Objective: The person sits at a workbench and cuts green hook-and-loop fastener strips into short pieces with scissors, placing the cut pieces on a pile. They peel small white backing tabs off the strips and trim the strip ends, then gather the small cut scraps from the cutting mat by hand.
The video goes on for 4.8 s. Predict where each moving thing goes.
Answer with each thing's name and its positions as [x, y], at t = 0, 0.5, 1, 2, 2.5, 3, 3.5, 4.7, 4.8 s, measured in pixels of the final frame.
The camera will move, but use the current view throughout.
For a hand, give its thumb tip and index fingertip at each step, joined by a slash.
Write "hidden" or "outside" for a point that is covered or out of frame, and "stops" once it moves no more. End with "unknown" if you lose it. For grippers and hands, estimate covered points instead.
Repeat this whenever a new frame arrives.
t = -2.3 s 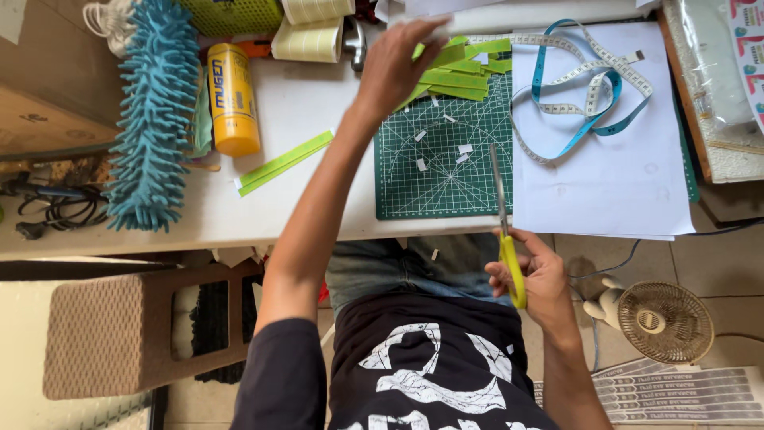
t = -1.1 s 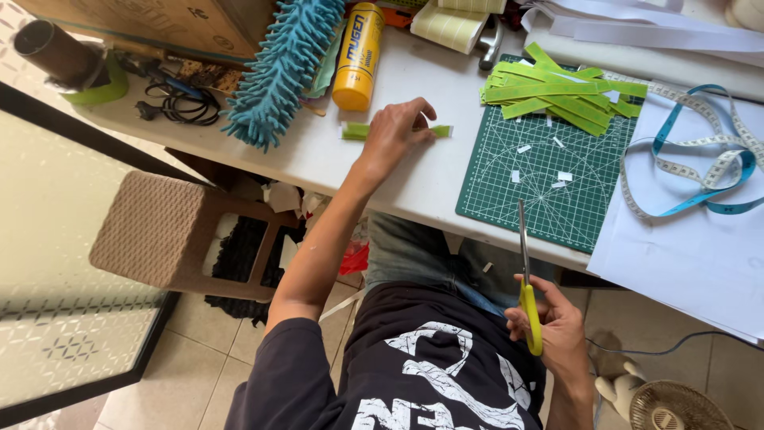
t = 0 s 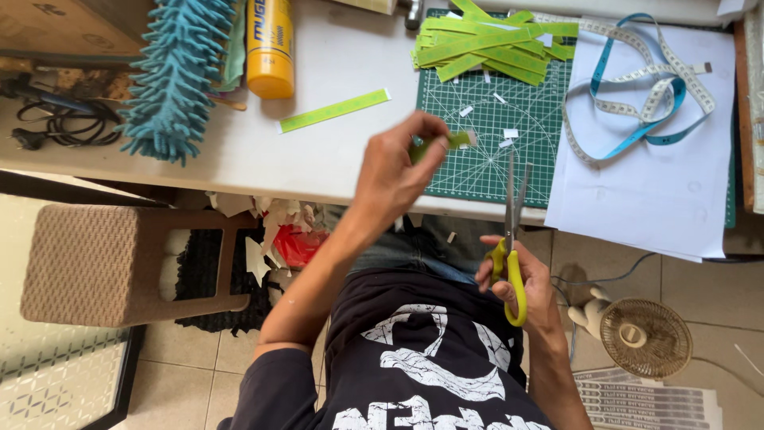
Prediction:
yellow-handled scissors: [509, 245] [501, 250] [501, 248] [501, 248] [501, 247] [500, 245] [543, 234] [505, 245] [498, 249]
green fastener strip: [434, 146] [463, 199] [464, 200] [463, 200] [461, 197] [460, 195] [500, 237] [446, 189] [451, 193]
left hand: [442, 143]/[444, 134] [487, 195]/[486, 187] [489, 195]/[492, 182] [489, 196]/[493, 184] [487, 194]/[490, 181] [486, 191]/[488, 179] [496, 233]/[501, 220] [466, 184]/[470, 178] [471, 188]/[474, 178]
right hand: [494, 285]/[485, 241] [490, 293]/[476, 243] [486, 289]/[477, 241] [482, 285]/[478, 247] [478, 283]/[480, 250] [476, 281]/[480, 252] [504, 264]/[510, 227] [488, 287]/[480, 243] [484, 291]/[474, 246]

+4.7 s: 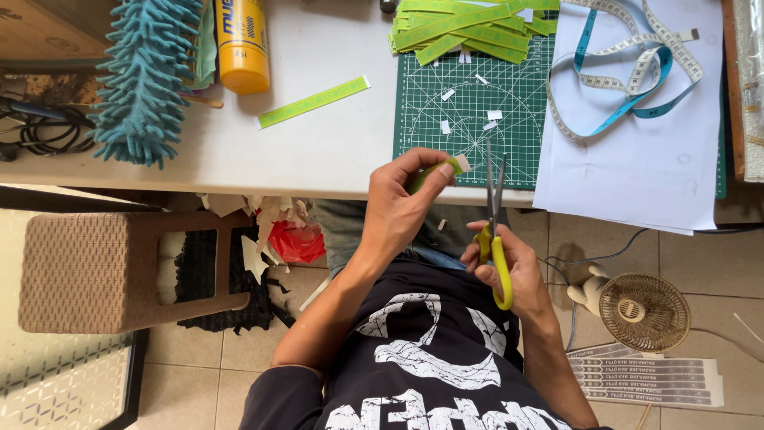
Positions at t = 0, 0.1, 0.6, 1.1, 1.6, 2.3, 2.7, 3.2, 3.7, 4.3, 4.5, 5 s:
yellow-handled scissors: [494, 229] [487, 233] [484, 232] [483, 232] [483, 232] [482, 231] [523, 222] [615, 156] [599, 153] [603, 144] [612, 133] [609, 134]
green fastener strip: [427, 176] [432, 180] [444, 194] [442, 196] [440, 193] [438, 189] [423, 169] [375, 95] hidden hidden hidden hidden
left hand: [450, 169]/[454, 163] [455, 174]/[458, 163] [470, 190]/[471, 174] [468, 192]/[472, 178] [468, 192]/[469, 177] [465, 188]/[466, 175] [435, 162]/[443, 148] [398, 88]/[401, 68] outside [444, 32]/[445, 25] [454, 30]/[454, 20] [465, 84]/[442, 93]
right hand: [478, 272]/[470, 228] [475, 276]/[464, 231] [468, 275]/[460, 231] [464, 273]/[460, 231] [464, 270]/[461, 239] [462, 267]/[463, 242] [496, 246]/[504, 217] [610, 187]/[637, 155] [609, 183]/[619, 150] [635, 182]/[638, 154] [632, 163]/[639, 147] [513, 127]/[512, 105]

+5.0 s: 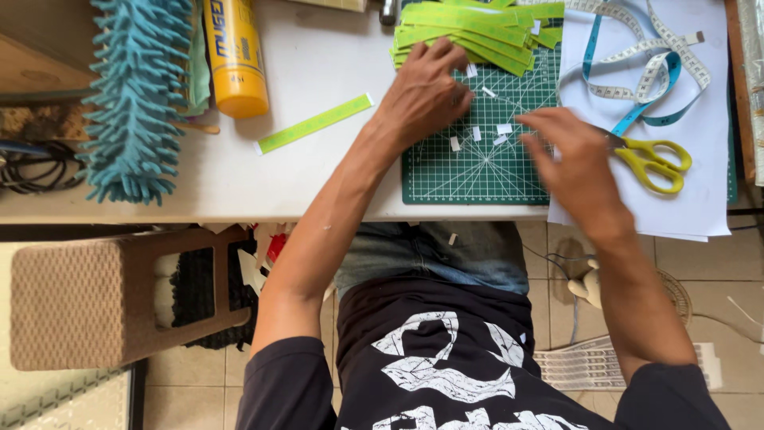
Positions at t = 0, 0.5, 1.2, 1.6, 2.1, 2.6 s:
bunch of small white scraps: [481, 131] [479, 137] [476, 144] [478, 148] [466, 176] [444, 238]
left hand: [468, 94]/[444, 104] [451, 56]/[442, 60] [446, 30]/[436, 34] [482, 261]/[495, 281] [445, 199]/[484, 212] [440, 200]/[472, 208]
right hand: [523, 140]/[522, 117] [435, 138]/[439, 103] [473, 158]/[469, 140] [476, 164]/[499, 122] [489, 166]/[484, 138] [479, 250]/[465, 227]

